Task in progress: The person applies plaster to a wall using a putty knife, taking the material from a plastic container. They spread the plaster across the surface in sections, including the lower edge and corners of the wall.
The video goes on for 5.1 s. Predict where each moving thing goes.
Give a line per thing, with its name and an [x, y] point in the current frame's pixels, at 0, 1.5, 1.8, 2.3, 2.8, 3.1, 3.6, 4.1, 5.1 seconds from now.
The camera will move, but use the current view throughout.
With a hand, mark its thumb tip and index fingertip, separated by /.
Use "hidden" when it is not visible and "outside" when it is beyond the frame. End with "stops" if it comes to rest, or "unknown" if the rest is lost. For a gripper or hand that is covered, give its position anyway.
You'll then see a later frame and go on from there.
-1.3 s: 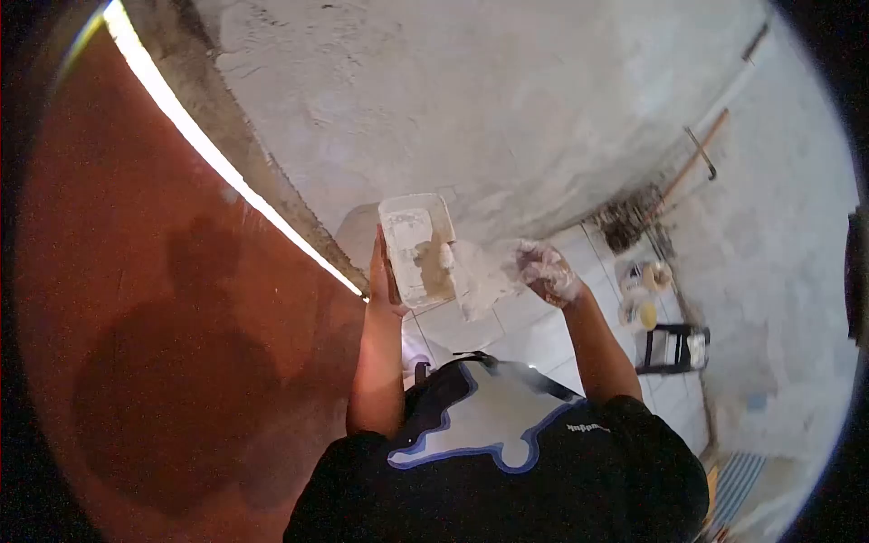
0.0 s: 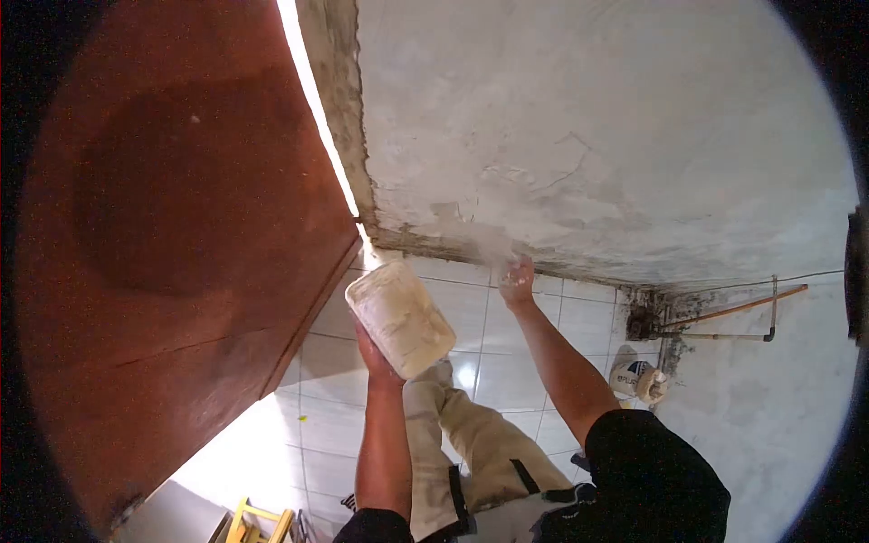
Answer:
white plastic plaster container: [401, 319] [407, 308] [407, 311] [404, 312] [411, 307] [419, 304] [424, 302] [427, 305] [410, 290]
plaster-covered putty knife: [500, 252] [471, 229] [462, 254] [469, 228] [487, 250] [486, 249] [462, 295] [483, 267] [455, 292]
left hand: [356, 313]/[384, 292] [373, 308]/[391, 291] [377, 313]/[392, 296] [372, 312]/[387, 295] [378, 308]/[394, 290] [389, 306]/[406, 289] [396, 304]/[416, 289] [400, 305]/[421, 292] [386, 293]/[399, 281]
right hand: [494, 267]/[499, 258] [467, 251]/[458, 232] [465, 270]/[456, 251] [469, 242]/[461, 222] [479, 252]/[480, 242] [485, 254]/[489, 241] [465, 290]/[462, 286] [493, 267]/[492, 265] [461, 303]/[463, 299]

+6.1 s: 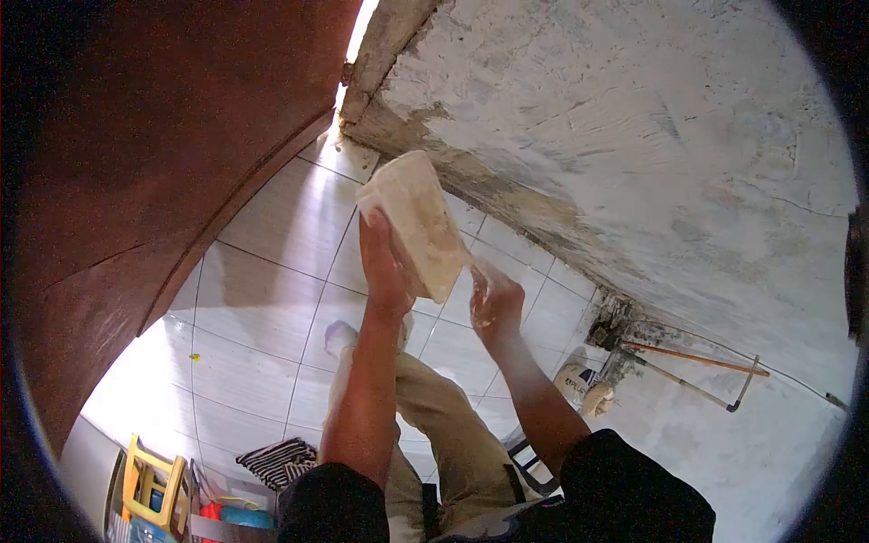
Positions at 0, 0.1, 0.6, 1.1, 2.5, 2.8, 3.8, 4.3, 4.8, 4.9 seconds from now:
white plastic plaster container: [414, 224] [405, 222] [411, 228] [407, 226] [373, 290] [386, 292] [399, 275] [407, 271] [407, 263] [410, 262]
plaster-covered putty knife: [475, 267] [489, 254] [496, 251] [494, 252] [671, 144] [565, 149] [614, 194] [550, 154] [686, 218] [682, 182]
left hand: [374, 216]/[389, 197] [359, 217]/[384, 196] [364, 214]/[404, 195] [349, 219]/[391, 193] [309, 282]/[346, 251] [316, 285]/[353, 253] [334, 268]/[365, 238] [369, 271]/[366, 237] [341, 259]/[369, 229] [349, 258]/[371, 227]
right hand: [482, 275]/[482, 262] [493, 272]/[494, 260] [547, 261]/[550, 237] [520, 275]/[518, 239] [639, 185]/[665, 138] [543, 180]/[555, 137] [588, 226]/[621, 205] [545, 181]/[549, 139] [634, 225]/[654, 209] [655, 199]/[677, 181]

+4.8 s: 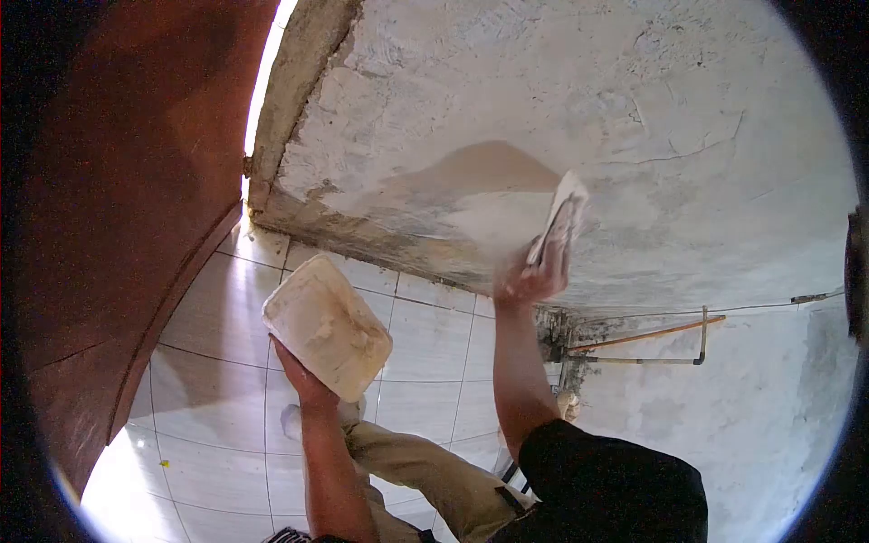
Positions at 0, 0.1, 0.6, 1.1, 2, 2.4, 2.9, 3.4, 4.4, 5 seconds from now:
white plastic plaster container: [327, 327] [329, 325] [326, 331] [356, 360] [385, 367] [398, 363] [371, 375] [359, 379] [329, 349] [338, 351]
plaster-covered putty knife: [562, 214] [546, 186] [414, 246] [497, 220] [490, 232] [436, 271] [586, 197] [414, 255] [392, 230] [452, 180]
left hand: [271, 334]/[289, 304] [277, 332]/[290, 302] [286, 337]/[294, 312] [319, 378]/[320, 341] [342, 380]/[353, 350] [363, 372]/[371, 346] [321, 393]/[334, 357] [303, 395]/[325, 359] [280, 365]/[297, 335] [283, 364]/[301, 329]
right hand: [516, 238]/[529, 218] [526, 209]/[541, 187] [417, 276]/[415, 244] [491, 232]/[501, 210] [476, 250]/[488, 229] [439, 290]/[433, 265] [552, 221]/[572, 197] [414, 277]/[407, 254] [382, 251]/[378, 224] [432, 217]/[446, 178]

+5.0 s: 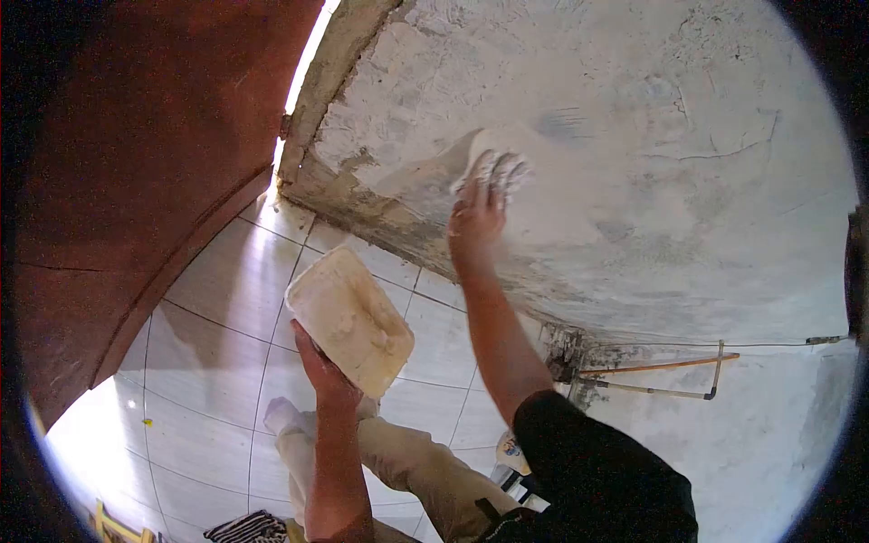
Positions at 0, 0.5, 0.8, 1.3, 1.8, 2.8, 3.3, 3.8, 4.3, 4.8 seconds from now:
white plastic plaster container: [349, 320] [338, 323] [344, 323] [335, 323] [335, 331] [332, 337] [360, 338] [356, 353] [388, 373] [423, 359]
plaster-covered putty knife: [492, 163] [495, 214] [595, 163] [410, 233] [585, 121] [589, 172] [417, 251] [556, 221] [477, 266] [607, 247]
left hand: [286, 324]/[312, 292] [276, 329]/[303, 298] [281, 327]/[310, 294] [274, 326]/[302, 297] [278, 334]/[309, 303] [275, 342]/[308, 314] [303, 341]/[326, 316] [314, 365]/[311, 338] [336, 381]/[354, 350] [367, 366]/[393, 334]
right hand: [467, 199]/[486, 159] [487, 244]/[496, 220] [563, 189]/[584, 157] [403, 266]/[395, 240] [546, 163]/[572, 112] [556, 194]/[575, 163] [417, 280]/[412, 254] [525, 247]/[546, 221] [481, 300]/[477, 276] [594, 262]/[599, 239]

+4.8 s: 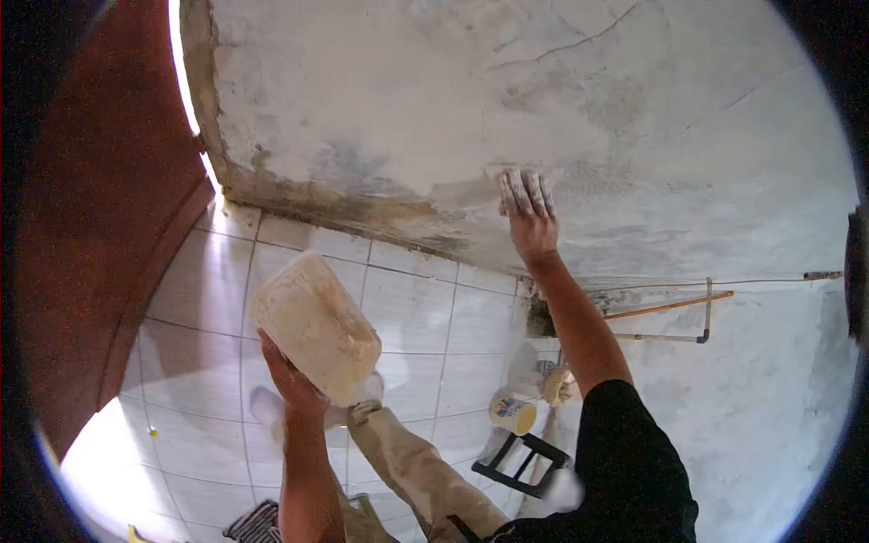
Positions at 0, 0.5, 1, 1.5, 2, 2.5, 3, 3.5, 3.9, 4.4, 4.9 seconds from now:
white plastic plaster container: [315, 327] [362, 372] [360, 371] [390, 380] [397, 386] [404, 364] [400, 369] [410, 366] [414, 356] [410, 375] [404, 392]
plaster-covered putty knife: [520, 185] [510, 193] [527, 186] [595, 187] [565, 217] [567, 211] [615, 207] [576, 232] [577, 196] [641, 174] [536, 224]
left hand: [260, 338]/[288, 307] [308, 395]/[323, 351] [315, 394]/[328, 355] [349, 397]/[368, 360] [356, 403]/[373, 363] [362, 376]/[379, 342] [361, 382]/[376, 352] [371, 373]/[391, 343] [369, 367]/[384, 333] [358, 394]/[378, 348] [360, 412]/[374, 372]
right hand: [510, 203]/[507, 178] [503, 237]/[504, 202] [513, 214]/[512, 184] [583, 229]/[581, 200] [569, 241]/[556, 213] [566, 227]/[556, 204] [612, 236]/[605, 205] [583, 260]/[575, 228] [573, 231]/[568, 196] [633, 216]/[631, 171] [531, 254]/[529, 231]

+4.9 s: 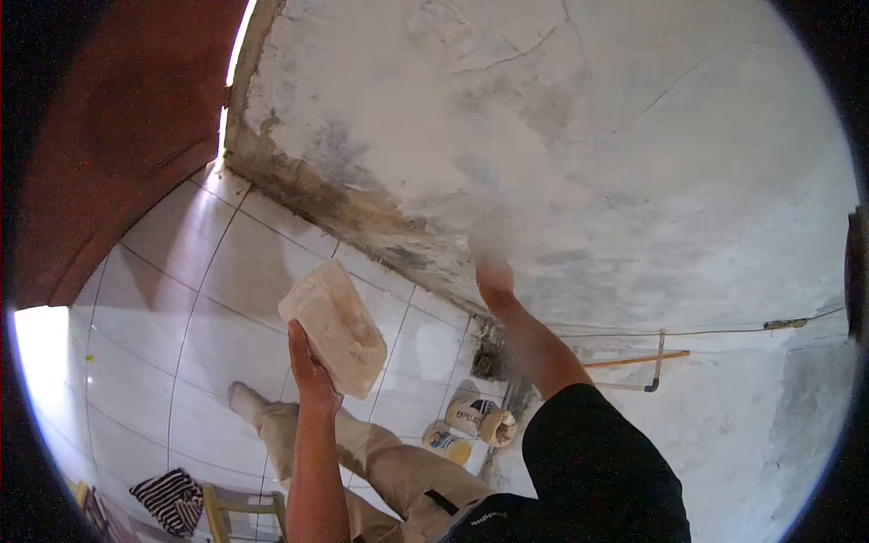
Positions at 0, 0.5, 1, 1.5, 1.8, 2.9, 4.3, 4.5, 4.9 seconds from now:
white plastic plaster container: [333, 329] [321, 332] [317, 337] [258, 295] [258, 280] [266, 284] [269, 278] [275, 285] hidden
plaster-covered putty knife: [489, 236] [516, 168] [439, 257] [421, 166] [353, 198] [444, 166] [410, 196] [461, 199] [387, 212]
left hand: [288, 329]/[310, 307] [276, 335]/[302, 313] [280, 335]/[298, 318] [213, 301]/[231, 274] [216, 286]/[233, 263] [229, 286]/[246, 265] [230, 278]/[252, 262] [235, 285]/[258, 268] unknown
right hand: [480, 263]/[482, 243] [524, 205]/[508, 158] [440, 267]/[437, 246] [407, 189]/[408, 159] [343, 220]/[340, 194] [428, 185]/[433, 168] [404, 224]/[409, 207] [451, 212]/[463, 196] [382, 238]/[378, 210]

